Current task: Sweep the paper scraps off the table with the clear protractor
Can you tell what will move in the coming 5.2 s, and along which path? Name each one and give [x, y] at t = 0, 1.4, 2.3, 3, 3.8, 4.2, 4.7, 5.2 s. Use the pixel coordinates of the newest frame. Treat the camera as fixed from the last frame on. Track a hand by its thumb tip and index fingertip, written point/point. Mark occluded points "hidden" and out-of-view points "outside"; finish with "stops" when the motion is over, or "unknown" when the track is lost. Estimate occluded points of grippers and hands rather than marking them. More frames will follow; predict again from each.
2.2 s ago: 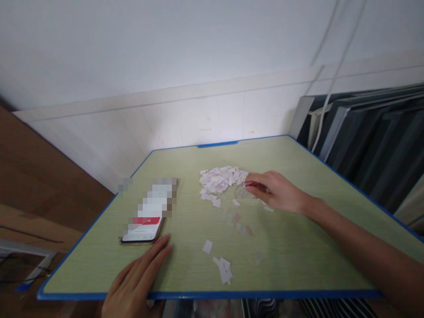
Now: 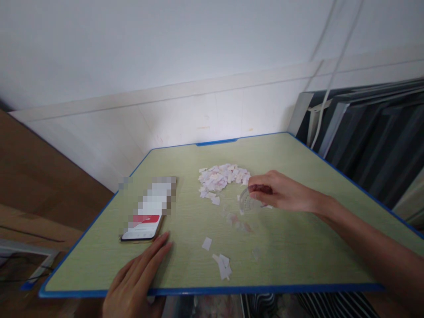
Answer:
clear plastic protractor: [251, 200] [238, 186] [234, 187] [247, 192] [231, 195] [238, 194] [244, 190] [250, 190]
right hand: [250, 192]/[258, 199] [242, 185]/[242, 190] [237, 185]/[239, 192] [250, 191]/[256, 199] [235, 193]/[237, 200] [239, 193]/[246, 200] [246, 187]/[249, 194] [251, 185]/[256, 192]

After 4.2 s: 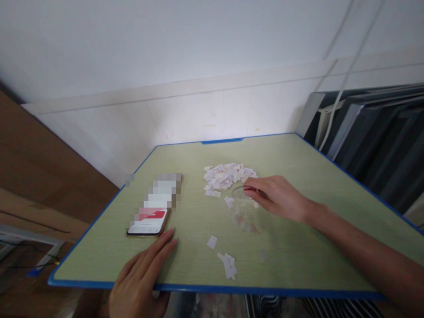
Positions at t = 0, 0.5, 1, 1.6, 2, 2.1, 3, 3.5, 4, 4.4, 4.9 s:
clear plastic protractor: [244, 193] [250, 190] [256, 190] [265, 190] [256, 193] [256, 197] [244, 197] [246, 195] [246, 191] [240, 189] [234, 197]
right hand: [246, 192]/[252, 200] [252, 186]/[256, 193] [258, 185]/[262, 192] [268, 185]/[273, 192] [257, 190]/[262, 197] [255, 193]/[261, 200] [247, 194]/[250, 201] [249, 191]/[254, 198] [250, 189]/[253, 196] [247, 188]/[246, 193] [235, 194]/[234, 202]

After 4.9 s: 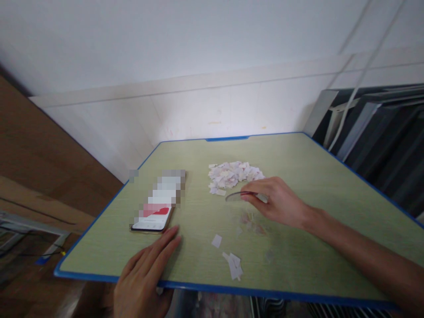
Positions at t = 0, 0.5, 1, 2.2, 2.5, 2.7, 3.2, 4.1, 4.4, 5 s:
clear plastic protractor: [239, 196] [233, 194] [235, 211] [263, 252] [261, 252] [256, 263] [243, 213] [280, 242] [254, 242] [265, 233]
bunch of translucent scraps: [251, 223] [251, 223] [251, 223] [251, 223] [251, 223] [251, 223] [251, 223] [251, 223] [241, 257] [232, 257]
left hand: [160, 270]/[177, 238] [162, 269]/[178, 239] [162, 268]/[179, 238] [166, 263]/[179, 236] [167, 264]/[180, 236] stops
right hand: [241, 194]/[240, 201] [238, 194]/[232, 201] [239, 210]/[236, 218] [275, 248]/[260, 254] [276, 248]/[259, 251] [267, 256]/[253, 261] [253, 215]/[245, 218] [281, 242]/[292, 250] [255, 242]/[263, 249] [272, 230]/[264, 231]

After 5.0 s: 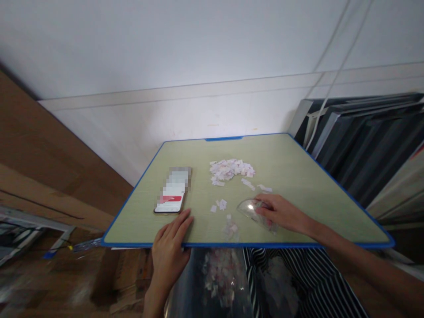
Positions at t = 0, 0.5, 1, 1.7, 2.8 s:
clear plastic protractor: [254, 211] [228, 220] [220, 225] [210, 235] [215, 256]
bunch of translucent scraps: [231, 229] [226, 233] [220, 241] [214, 246] hidden
right hand: [258, 208]/[253, 210] [235, 218]/[230, 218] [227, 225]/[223, 226] [216, 233]/[210, 230] [225, 262]/[226, 263]

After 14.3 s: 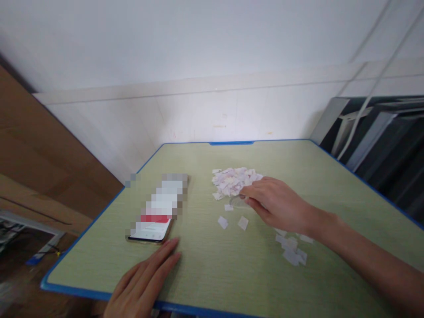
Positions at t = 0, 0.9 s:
clear plastic protractor: [240, 201] [235, 213]
right hand: [247, 199]/[243, 204] [246, 209]/[243, 216]

